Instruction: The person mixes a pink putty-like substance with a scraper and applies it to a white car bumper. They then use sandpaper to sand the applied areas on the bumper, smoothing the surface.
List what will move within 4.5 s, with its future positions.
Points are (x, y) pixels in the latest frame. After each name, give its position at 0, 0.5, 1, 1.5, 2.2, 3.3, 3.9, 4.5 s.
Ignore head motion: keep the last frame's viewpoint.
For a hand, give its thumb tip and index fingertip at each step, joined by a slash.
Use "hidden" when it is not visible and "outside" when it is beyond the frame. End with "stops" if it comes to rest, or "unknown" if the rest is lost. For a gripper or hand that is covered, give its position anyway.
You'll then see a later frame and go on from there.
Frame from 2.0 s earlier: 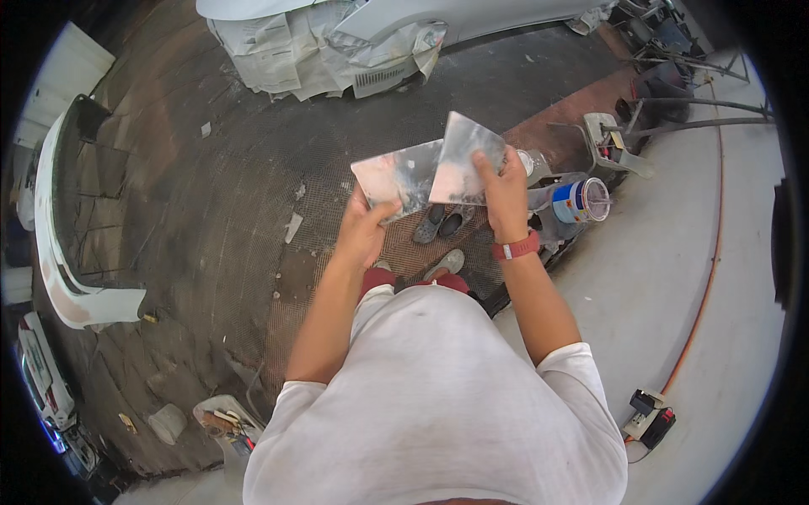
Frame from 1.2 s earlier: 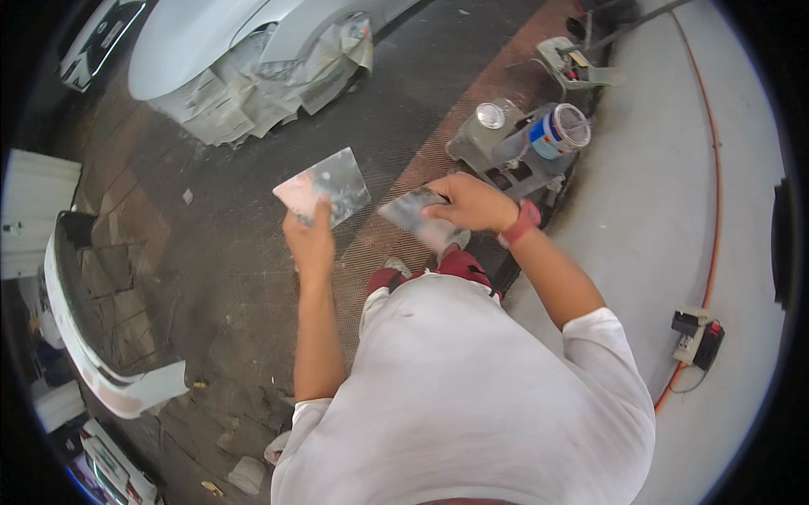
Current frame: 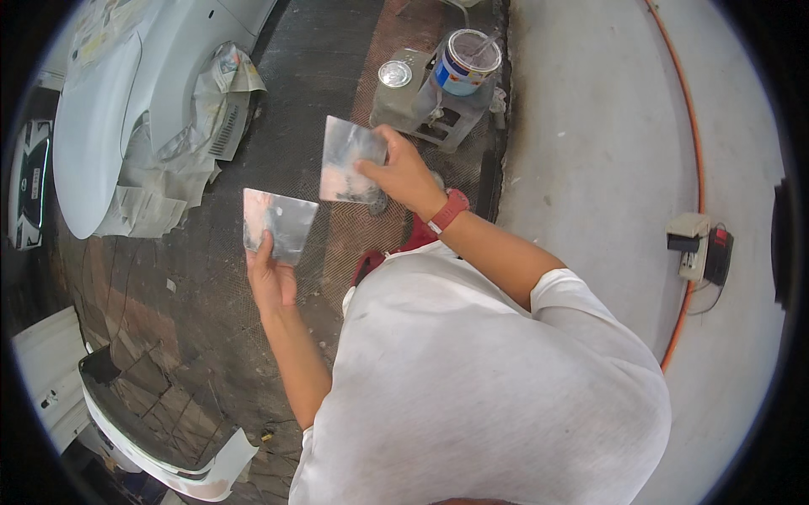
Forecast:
rectangular metal putty scraper: (278, 225) (357, 123) (411, 85) (426, 65) (438, 69) (432, 68) (447, 40) (447, 41)
rectangular metal putty scraper: (353, 162) (425, 85) (412, 65) (428, 48) (443, 53) (436, 53) (418, 26) (422, 40)
long metal putty stick: (483, 48) (483, 48) (485, 50) (487, 57) (481, 70) (487, 68) (540, 19) (512, 37)
left hand: (265, 232)/(258, 220) (339, 114)/(338, 119) (402, 76)/(403, 79) (415, 60)/(422, 61) (432, 61)/(435, 61) (426, 62)/(430, 61) (436, 33)/(427, 35) (431, 35)/(432, 38)
right hand: (360, 168)/(362, 143) (433, 98)/(427, 76) (495, 44)/(500, 37) (496, 49)/(492, 51) (485, 60)/(488, 66) (512, 64)/(504, 66) (579, 17)/(570, 15) (565, 62)/(550, 51)

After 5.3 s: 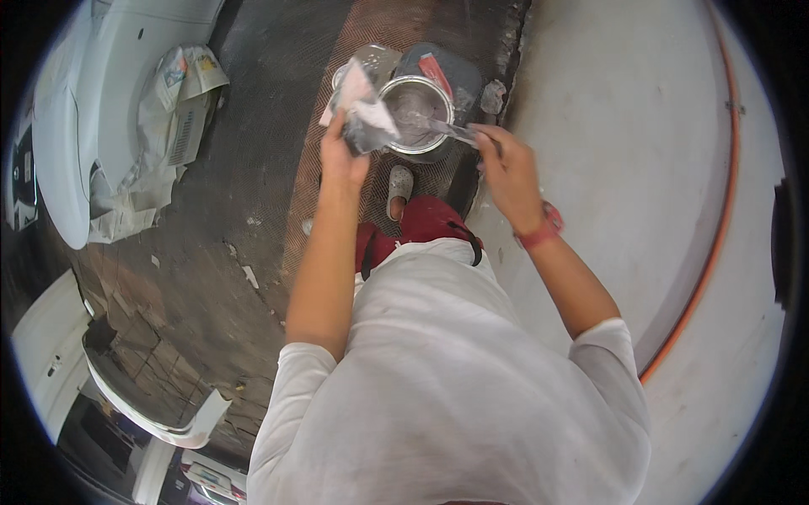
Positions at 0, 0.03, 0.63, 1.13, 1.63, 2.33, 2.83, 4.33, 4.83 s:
rectangular metal putty scraper: (364, 111) (359, 112) (356, 126) (350, 125) (375, 93) (366, 80) (340, 101) (353, 103) (372, 90)
rectangular metal putty scraper: (334, 107) (331, 109) (333, 120) (321, 116) (341, 65) (308, 60) (310, 89) (308, 81) (328, 73)
long metal putty stick: (453, 130) (448, 129) (422, 113) (458, 117) (456, 134) (475, 138) (432, 120) (491, 130) (471, 139)
left hand: (340, 108)/(357, 97) (337, 111)/(353, 100) (338, 123)/(351, 115) (328, 121)/(340, 115) (346, 83)/(357, 76) (335, 81)/(338, 67) (314, 102)/(329, 89) (328, 96)/(332, 87) (340, 81)/(351, 75)
right hand: (482, 138)/(477, 132) (475, 134)/(470, 128) (425, 110)/(423, 108) (507, 123)/(494, 119) (524, 204)/(508, 185) (558, 204)/(545, 183) (448, 115)/(446, 109) (575, 158)/(555, 146) (536, 222)/(523, 203)

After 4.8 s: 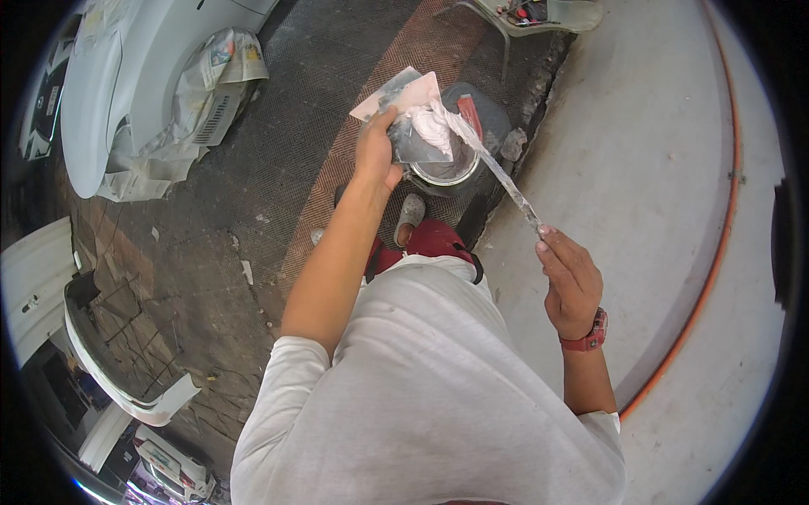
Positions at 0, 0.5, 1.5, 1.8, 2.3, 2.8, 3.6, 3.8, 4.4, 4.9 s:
rectangular metal putty scraper: (418, 120) (432, 126) (423, 139) (427, 137) (387, 115) (385, 159) (194, 325) (193, 335) (175, 340) (190, 339)
rectangular metal putty scraper: (382, 95) (398, 74) (513, 77) (483, 99) (501, 159) (429, 148) (232, 290) (165, 326) (172, 347) (165, 328)
long metal putty stick: (504, 181) (518, 182) (463, 155) stops
left hand: (392, 105)/(401, 102) (408, 110)/(414, 96) (394, 119)/(414, 111) (396, 113)/(409, 100) (358, 114)/(366, 96) (340, 148)/(356, 127) (175, 333)/(178, 299) (173, 342)/(170, 311) (164, 347)/(160, 327) (172, 344)/(171, 319)
right hand: (547, 262)/(539, 242) (575, 238)/(568, 216) (521, 83)/(526, 61) (494, 138)/(449, 99) (515, 194)/(469, 166) (440, 179)/(420, 117) (234, 301)/(214, 261) (194, 333)/(163, 332) (197, 350)/(167, 354) (192, 337)/(159, 332)

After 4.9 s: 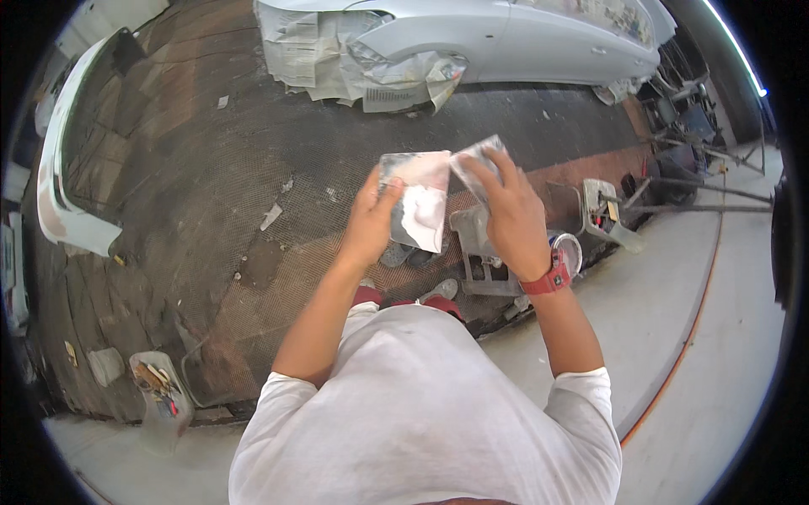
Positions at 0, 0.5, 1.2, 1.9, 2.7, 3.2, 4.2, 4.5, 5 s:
rectangular metal putty scraper: (415, 198) (430, 164) (537, 222) (518, 229) (513, 225) (497, 234) (500, 238) stops
rectangular metal putty scraper: (483, 169) (475, 225) (550, 219) (522, 219) (529, 212) (512, 205) (503, 200) (505, 201) (511, 199)
red hardener tube: (599, 252) (599, 252) (599, 252) (550, 256) (588, 223) (545, 233) (539, 227) stops
left hand: (394, 177)/(399, 162) (416, 168)/(417, 161) (540, 210)/(532, 212) (525, 215)/(511, 217) (511, 213)/(506, 211) (489, 219)/(488, 216) (493, 223)/(493, 221) stops
right hand: (493, 204)/(469, 163) (477, 253)/(469, 221) (580, 235)/(578, 234) (549, 261)/(555, 263) (590, 230)/(582, 227) (550, 237)/(537, 236) (540, 229)/(536, 233) stops

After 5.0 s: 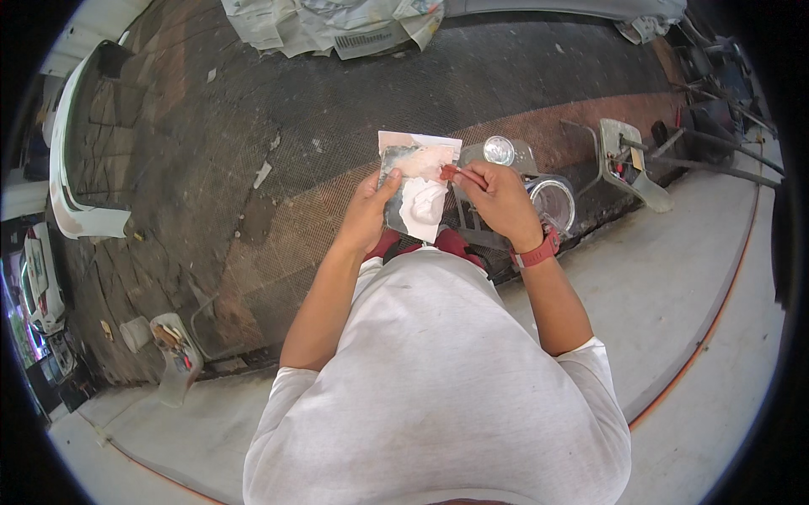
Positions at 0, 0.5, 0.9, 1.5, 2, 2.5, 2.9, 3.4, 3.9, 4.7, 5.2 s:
rectangular metal putty scraper: (416, 192) (418, 191) (414, 190) (411, 182) (404, 196) (385, 189) (260, 198) (175, 204) (149, 120) (110, 86) (76, 126)
rectangular metal putty scraper: (422, 141) (427, 142) (432, 143) (445, 158) (422, 157) (404, 143) (303, 107) (201, 185) (161, 78) (131, 56) (84, 92)
red hardener tube: (465, 175) (469, 177) (478, 180) (598, 218) hidden hidden hidden hidden hidden hidden hidden
left hand: (396, 170)/(411, 169) (398, 168)/(414, 167) (396, 166)/(412, 168) (394, 162)/(401, 161) (377, 178)/(389, 176) (352, 185)/(374, 166) (238, 211)/(250, 187) (162, 221)/(164, 210) (134, 129)/(139, 121) (101, 96)/(108, 86) (70, 135)/(74, 135)
right hand: (460, 179)/(467, 183) (462, 181)/(470, 185) (466, 185)/(473, 187) (600, 207)/(594, 203) (561, 199)/(575, 200) (458, 149)/(437, 131) (304, 120)/(297, 95) (223, 183)/(198, 205) (177, 72)/(150, 81) (126, 50)/(126, 50) (90, 90)/(80, 109)

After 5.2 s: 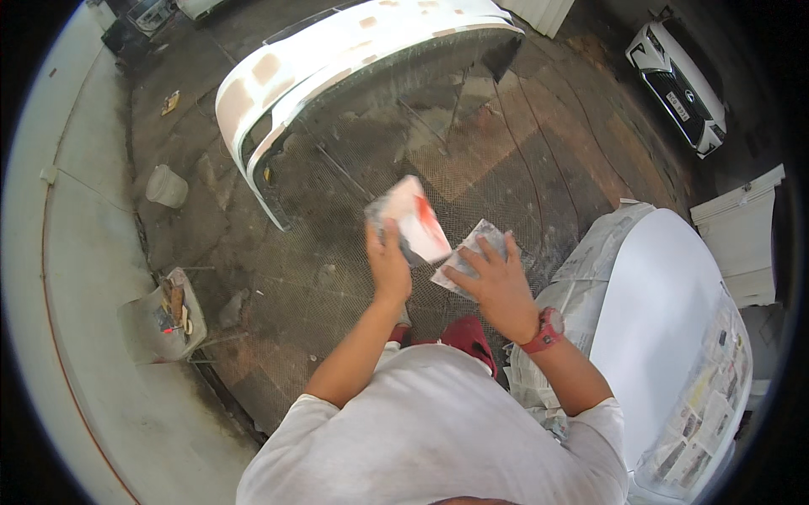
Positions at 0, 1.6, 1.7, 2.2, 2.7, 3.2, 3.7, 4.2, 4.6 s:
rectangular metal putty scraper: (410, 221) (495, 97) (498, 96) (475, 36) (508, 42) (541, 44) (581, 55) (588, 37) outside
rectangular metal putty scraper: (480, 261) (520, 93) (532, 93) (512, 66) (546, 47) (569, 46) (605, 55) (602, 32) outside
left hand: (391, 217)/(390, 204) (483, 86)/(480, 85) (491, 83)/(488, 83) (465, 27)/(462, 31) (500, 28)/(504, 36) (537, 36)/(534, 39) (576, 48)/(573, 48) (582, 29)/(576, 31) outside
right hand: (481, 287)/(445, 268) (535, 119)/(518, 95) (540, 109)/(526, 83) (517, 58)/(511, 56) (547, 55)/(544, 42) (572, 55)/(563, 42) (611, 63)/(600, 51) (602, 38)/(595, 28) (576, 2)/outside

